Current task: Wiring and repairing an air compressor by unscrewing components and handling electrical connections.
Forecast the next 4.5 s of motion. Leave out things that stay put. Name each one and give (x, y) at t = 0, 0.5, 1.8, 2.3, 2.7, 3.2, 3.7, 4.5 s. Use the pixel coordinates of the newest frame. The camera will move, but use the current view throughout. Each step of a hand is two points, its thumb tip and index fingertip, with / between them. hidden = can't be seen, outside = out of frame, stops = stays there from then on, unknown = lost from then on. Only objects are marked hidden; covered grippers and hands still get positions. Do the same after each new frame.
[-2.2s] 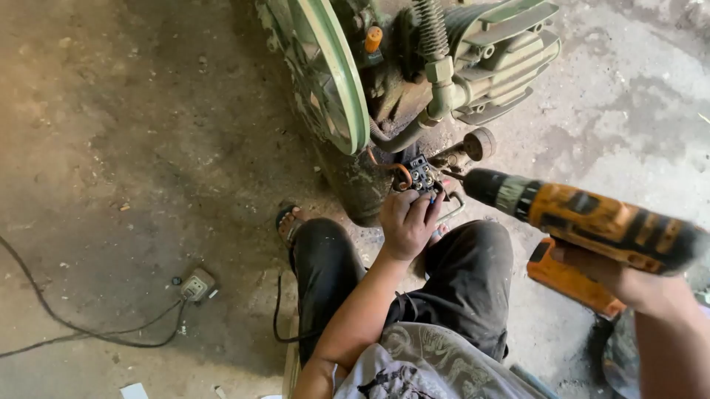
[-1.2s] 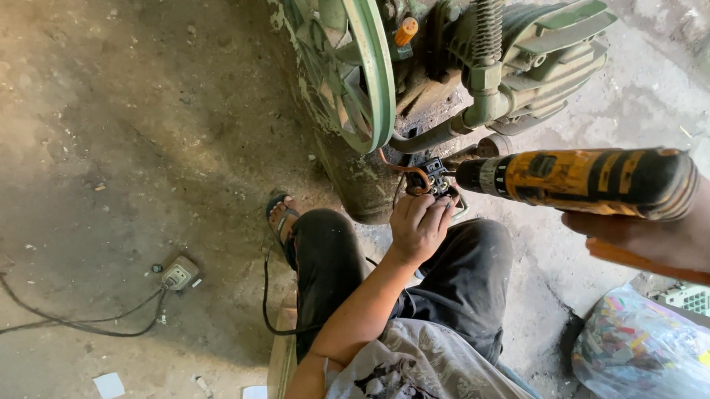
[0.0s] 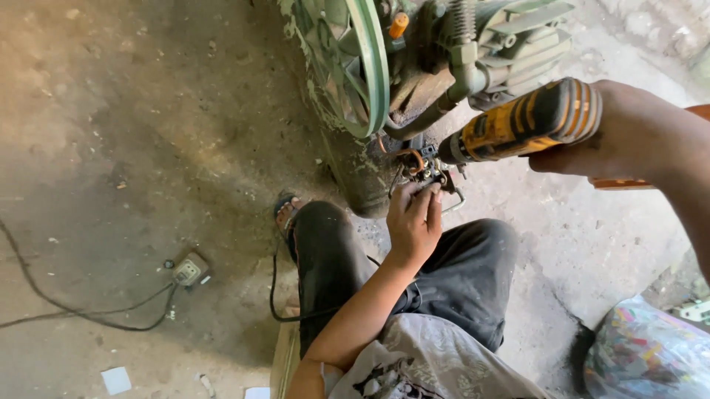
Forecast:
orange and black cordless drill: (527, 124) (542, 147) (539, 135) (520, 138) (530, 143) (521, 254) (471, 392) outside
black power cord with plug: (274, 310) (274, 310) (274, 310) (274, 310) (274, 310) (274, 310) (369, 300) (359, 287)
left hand: (438, 192)/(438, 184) (441, 179)/(442, 190) (429, 173)/(431, 199) (428, 175)/(434, 190) (426, 176)/(431, 188) (372, 255)/(366, 245) (379, 330)/(371, 325) (306, 353)/(308, 344)
right hand: (544, 164)/(538, 136) (535, 177)/(529, 148) (525, 180)/(516, 168) (521, 177)/(514, 151) (519, 181)/(518, 162) (504, 269)/(506, 233) outside/(475, 365) (467, 282)/(458, 275)

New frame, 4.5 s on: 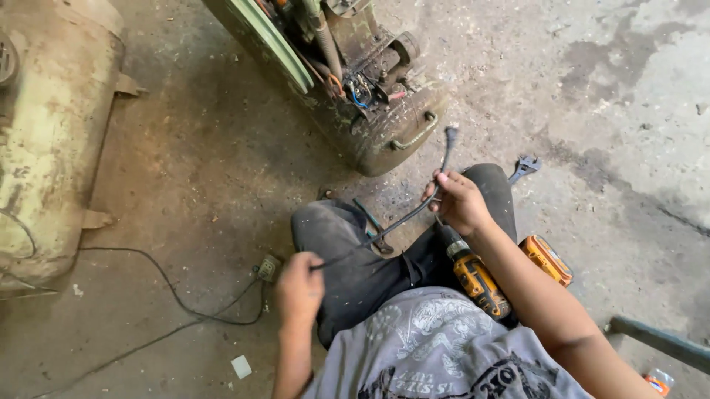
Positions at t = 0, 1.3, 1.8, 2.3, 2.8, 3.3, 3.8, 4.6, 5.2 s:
black power cord with plug: (383, 233) (309, 303) (311, 287) (288, 283) (382, 185) (369, 208) (401, 196) (418, 196) (425, 192)
right hand: (440, 174)/(433, 173) (408, 228)/(399, 228) (426, 208)/(415, 209) (428, 181)/(422, 178) (406, 232)/(408, 239) (401, 238)/(402, 248) (411, 206)/(406, 213) (419, 186)/(411, 189) (426, 191)/(427, 187)

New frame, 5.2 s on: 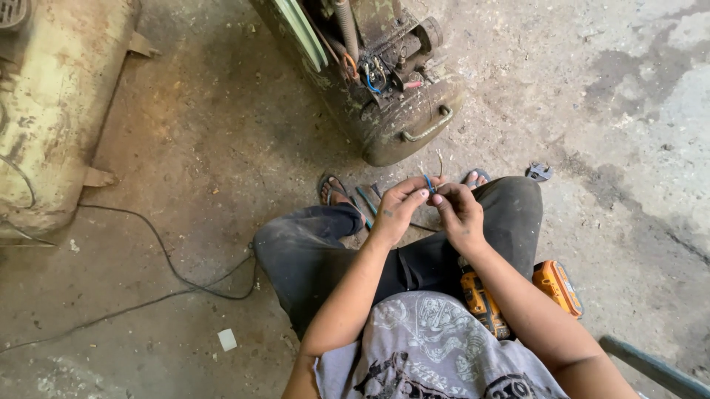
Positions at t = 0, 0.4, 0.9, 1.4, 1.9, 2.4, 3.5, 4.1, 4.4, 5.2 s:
black power cord with plug: (434, 197) (433, 196) (371, 182) (387, 166) (428, 194) (391, 216) (424, 203) (457, 201) (451, 191) (412, 209)
left hand: (434, 188)/(441, 183) (434, 190)/(440, 183) (321, 134)/(316, 127) (311, 157)/(265, 187) (433, 205)/(424, 186) (369, 142)/(371, 146) (407, 165)/(415, 178) (446, 181)/(455, 176) (460, 187)/(452, 180) (423, 179)/(419, 164)
right hand: (435, 196)/(437, 192) (429, 198)/(431, 194) (420, 214)/(424, 205) (439, 198)/(434, 195) (429, 195)/(422, 196) (415, 230)/(416, 228) (410, 223)/(414, 232) (416, 223)/(414, 223) (414, 226)/(411, 226) (396, 226)/(396, 241)

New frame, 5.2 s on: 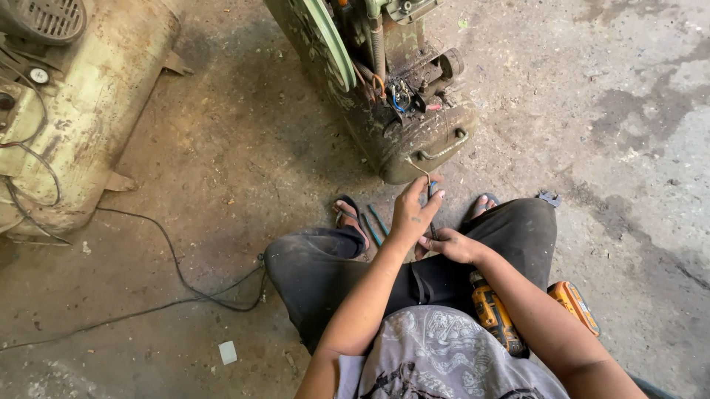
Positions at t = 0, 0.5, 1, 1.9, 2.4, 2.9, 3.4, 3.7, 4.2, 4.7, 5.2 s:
orange and black cordless drill: (495, 314) (495, 314) (505, 311) (497, 300) (549, 268) (484, 45) (448, 26) (407, 8) (394, 25) (408, 31) (405, 27)
black power cord with plug: (432, 222) (428, 210) (464, 165) (460, 146) (444, 133) (452, 147) (445, 140) (446, 136) (445, 138) (430, 150) (444, 150)
left hand: (445, 192)/(442, 178) (419, 176)/(421, 179) (430, 118)/(438, 113) (426, 112)/(435, 105) (425, 107)/(430, 100) (424, 112)/(427, 113) (423, 113)/(428, 108) (428, 112)/(431, 108) (428, 112)/(433, 107) (400, 119)/(414, 118) (430, 110)/(437, 117)
right hand: (414, 238)/(413, 253) (435, 219)/(438, 209) (524, 333)/(514, 293) (515, 324)/(514, 282) (548, 292)/(551, 266) (483, 95)/(497, 99) (466, 68)/(462, 61) (457, 46)/(461, 47) (440, 58)/(442, 49) (450, 65)/(444, 61) (436, 63)/(439, 57)

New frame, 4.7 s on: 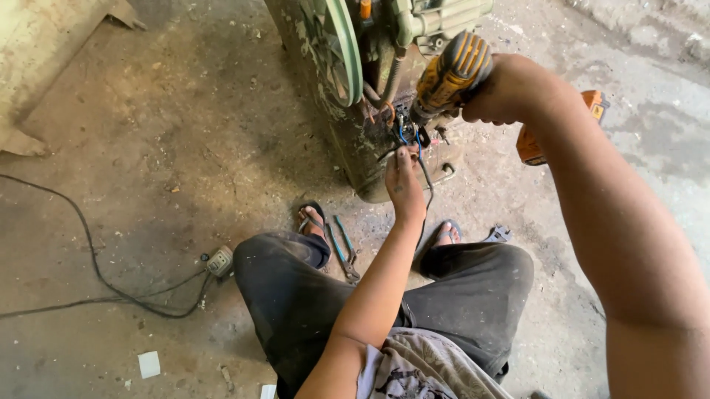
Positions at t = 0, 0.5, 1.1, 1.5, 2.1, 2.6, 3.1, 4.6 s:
orange and black cordless drill: (453, 78) (449, 74) (453, 77) (451, 79) (461, 80) (466, 80) (465, 86) (470, 95)
black power cord with plug: (429, 188) (440, 189) (448, 183) (448, 182) (442, 178) (441, 179) (434, 160) (435, 157)
left hand: (404, 152)/(418, 152) (432, 146)/(438, 155) (417, 155)/(428, 159) (418, 155)/(425, 150) (423, 155)/(419, 144) (417, 149)/(419, 143) stops
right hand: (477, 117)/(468, 109) (464, 112)/(464, 104) (471, 117)/(470, 107) (470, 116)/(474, 109) (484, 117)/(486, 109) (487, 118)/(485, 109) (483, 122)/(482, 106) (488, 130)/(494, 121)

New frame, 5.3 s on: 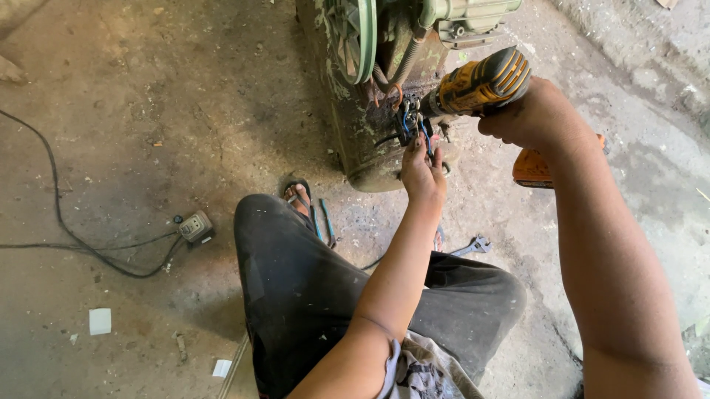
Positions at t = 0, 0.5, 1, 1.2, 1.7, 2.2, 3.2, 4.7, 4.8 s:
orange and black cordless drill: (483, 86) (495, 89) (507, 114) (520, 143) (489, 156) (487, 157) (526, 188) (521, 212) (532, 199)
black power cord with plug: (433, 153) (429, 154) (436, 189) (433, 187) (422, 150) stops
left hand: (418, 140)/(417, 136) (414, 143)/(412, 136) (413, 139)/(413, 136) (413, 139)/(416, 137) (412, 140)/(410, 139) (408, 138)/(407, 137) stops
right hand: (492, 126)/(498, 121) (500, 132)/(498, 127) (496, 146)/(499, 150) (492, 165)/(497, 171) (473, 175)/(460, 170) (471, 179)/(453, 167) (509, 208)/(491, 193) (498, 231)/(490, 218) (497, 212)/(499, 203)

